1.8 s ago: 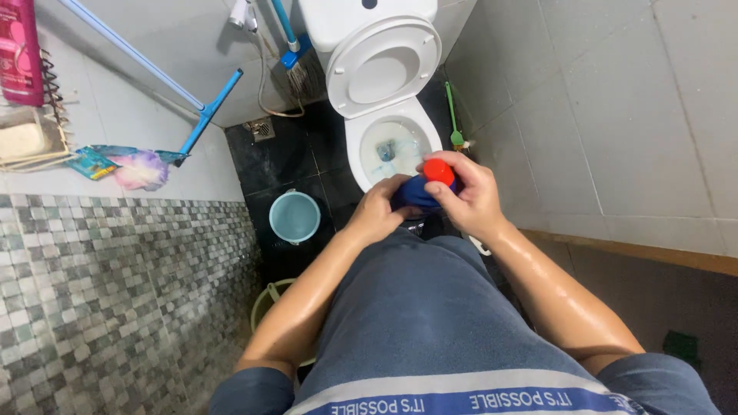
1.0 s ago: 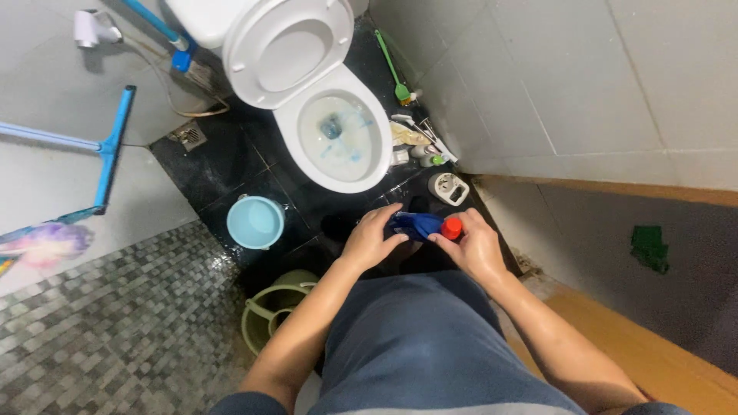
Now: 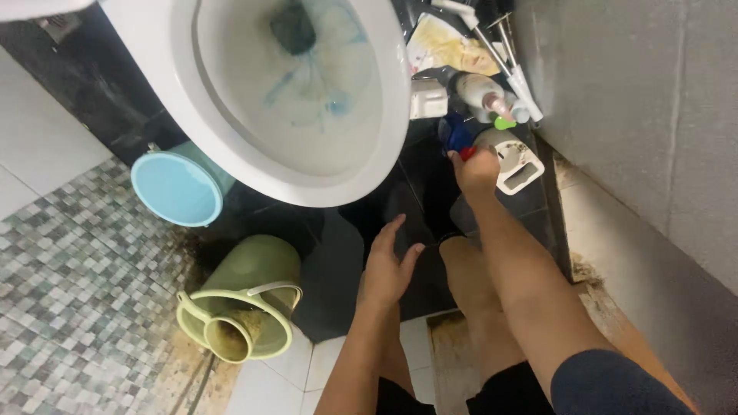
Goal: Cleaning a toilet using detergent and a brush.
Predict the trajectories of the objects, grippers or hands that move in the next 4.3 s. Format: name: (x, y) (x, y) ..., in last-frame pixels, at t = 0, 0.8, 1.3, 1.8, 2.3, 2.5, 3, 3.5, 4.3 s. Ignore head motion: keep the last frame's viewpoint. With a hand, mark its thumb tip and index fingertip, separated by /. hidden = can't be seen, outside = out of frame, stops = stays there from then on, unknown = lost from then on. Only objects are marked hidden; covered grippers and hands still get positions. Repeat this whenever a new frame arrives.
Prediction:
left hand: (421, 245)/(401, 213) outside outside unknown
right hand: (450, 153)/(474, 149) (509, 410)/(533, 360) unknown

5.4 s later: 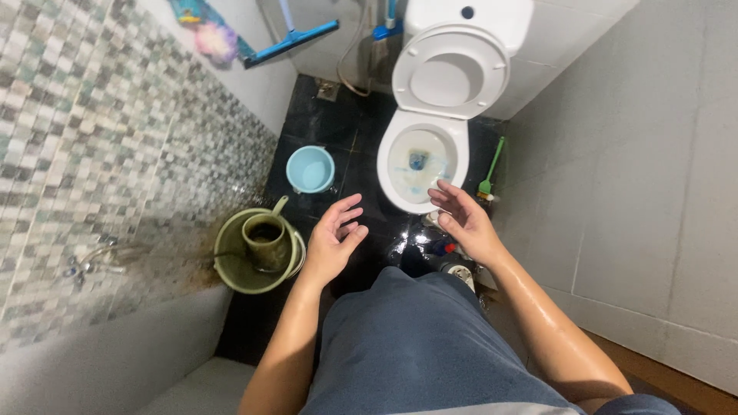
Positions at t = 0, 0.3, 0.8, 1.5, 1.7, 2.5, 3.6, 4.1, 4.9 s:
white toilet brush with metal handle: hidden hidden hidden hidden hidden (477, 231) (477, 231) (479, 226) (490, 214)
left hand: (366, 230)/(358, 198) (309, 255)/(298, 226) (273, 270)/(262, 242) (433, 180)/(435, 150) (412, 168)/(413, 143) (422, 140)/(438, 124) (463, 189)/(465, 179) (459, 196)/(459, 187) (462, 190)/(463, 181)
right hand: (440, 216)/(441, 182) (371, 237)/(369, 202) (331, 245)/(327, 206) (514, 196)/(523, 171) (509, 179)/(521, 156) (457, 214)/(475, 204) (487, 219)/(490, 222) (472, 228)/(475, 227) (484, 231)/(492, 221)

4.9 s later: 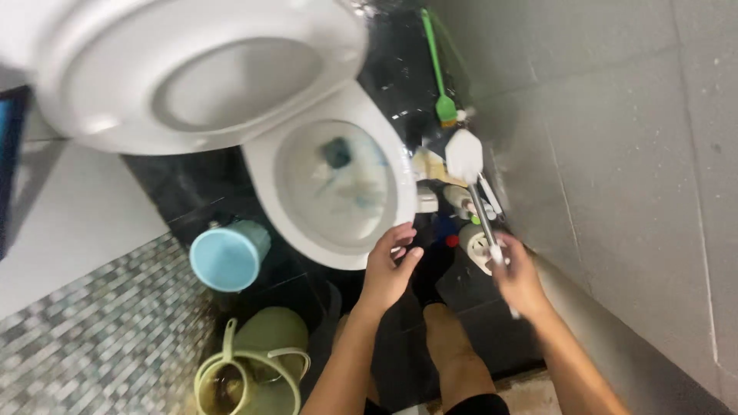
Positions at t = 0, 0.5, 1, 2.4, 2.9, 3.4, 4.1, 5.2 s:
white toilet brush with metal handle: (481, 211) (354, 249) (364, 224) (364, 191) (372, 191) (365, 163) (372, 186) (347, 233)
left hand: (418, 252)/(409, 226) (301, 308)/(293, 284) (267, 308)/(262, 284) (262, 303)/(256, 278) (264, 307)/(258, 281) (265, 311)/(259, 286) (266, 311)/(261, 286) (286, 296)/(280, 272)
right hand: (490, 265)/(493, 238) (364, 272)/(358, 253) (371, 237)/(370, 226) (367, 204)/(366, 195) (367, 199)/(375, 192) (378, 192)/(366, 169) (379, 204)/(370, 182) (343, 248)/(349, 228)

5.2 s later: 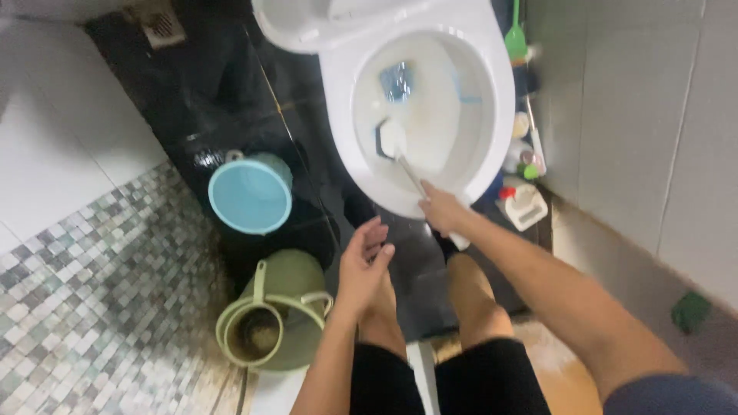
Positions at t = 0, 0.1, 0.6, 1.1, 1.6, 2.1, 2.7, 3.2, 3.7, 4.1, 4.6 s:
white toilet brush with metal handle: (415, 181) (404, 154) (404, 148) (408, 180) (434, 164) (421, 151) (439, 178) (424, 164) (435, 173) (434, 184) (424, 162)
left hand: (390, 248)/(379, 220) (395, 248)/(384, 221) (398, 221)/(386, 194) (402, 231)/(392, 205) (403, 233)/(392, 206) (429, 231)/(418, 211) (460, 190)/(449, 190) (436, 190)/(436, 180) (448, 204)/(443, 199) (443, 219)/(446, 205) (435, 186)/(433, 181)
right hand: (420, 198)/(423, 177) (407, 169)/(409, 151) (412, 189)/(414, 178) (417, 201)/(420, 178) (443, 188)/(444, 169) (438, 182)/(440, 148) (432, 234)/(448, 216) (427, 187)/(430, 190) (439, 210)/(441, 206) (436, 204)/(439, 218) (432, 201)/(436, 211)

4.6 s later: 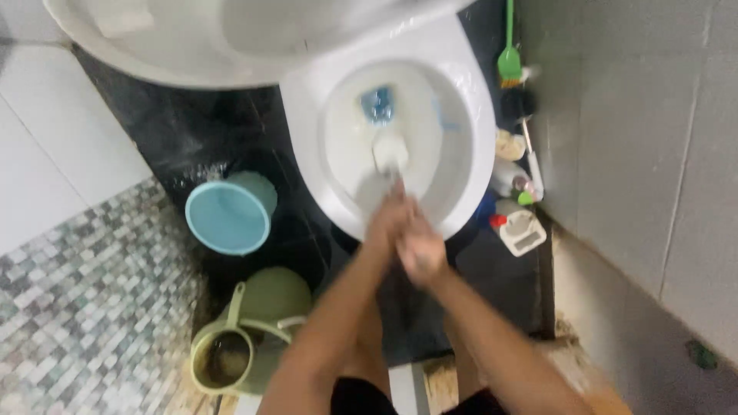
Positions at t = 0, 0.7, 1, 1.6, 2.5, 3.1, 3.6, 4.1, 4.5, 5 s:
white toilet brush with metal handle: (400, 191) (419, 208) (419, 183) (408, 158) (416, 203) (370, 178) (379, 137) (389, 135) (391, 132) (383, 193)
left hand: (417, 214)/(416, 208) (434, 199)/(424, 192) (425, 206)/(420, 192) (383, 210)/(368, 190) (389, 208)/(398, 202) (371, 197)/(361, 183) (357, 207)/(353, 193) (353, 214)/(351, 199) (352, 217)/(351, 204) (370, 233)/(365, 217)
right hand: (402, 240)/(406, 251) (394, 197)/(406, 199) (412, 277)/(417, 274) (413, 238)/(421, 237) (412, 262)/(411, 268) (374, 221)/(381, 185) (372, 149)/(378, 139) (392, 131)/(392, 151) (391, 148)/(384, 148) (401, 237)/(404, 214)

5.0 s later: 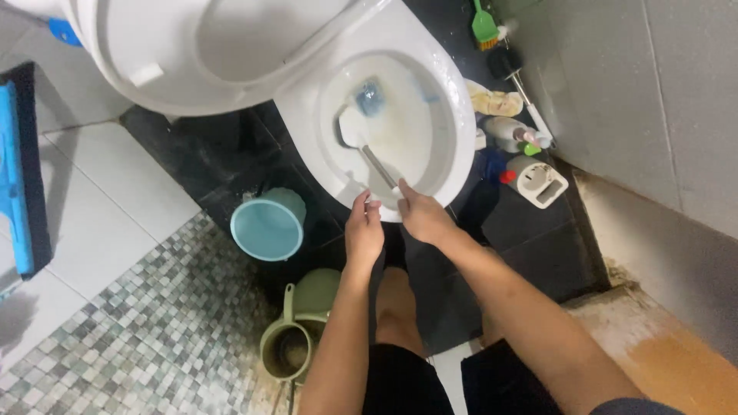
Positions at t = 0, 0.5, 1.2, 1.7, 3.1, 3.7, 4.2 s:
white toilet brush with metal handle: (379, 168) (407, 135) (405, 143) (371, 141) (386, 146) (373, 171) (365, 159)
left hand: (374, 203)/(369, 192) (370, 222)/(363, 210) (362, 216)/(356, 199) (369, 224)/(365, 208) (388, 221)/(379, 206) (389, 228)/(380, 214) (391, 227)/(383, 212)
right hand: (403, 202)/(403, 183) (431, 159)/(421, 138) (428, 152)/(415, 139) (378, 163)/(381, 146) (405, 180)/(399, 154) (392, 210)/(381, 181) (382, 194)/(380, 165)

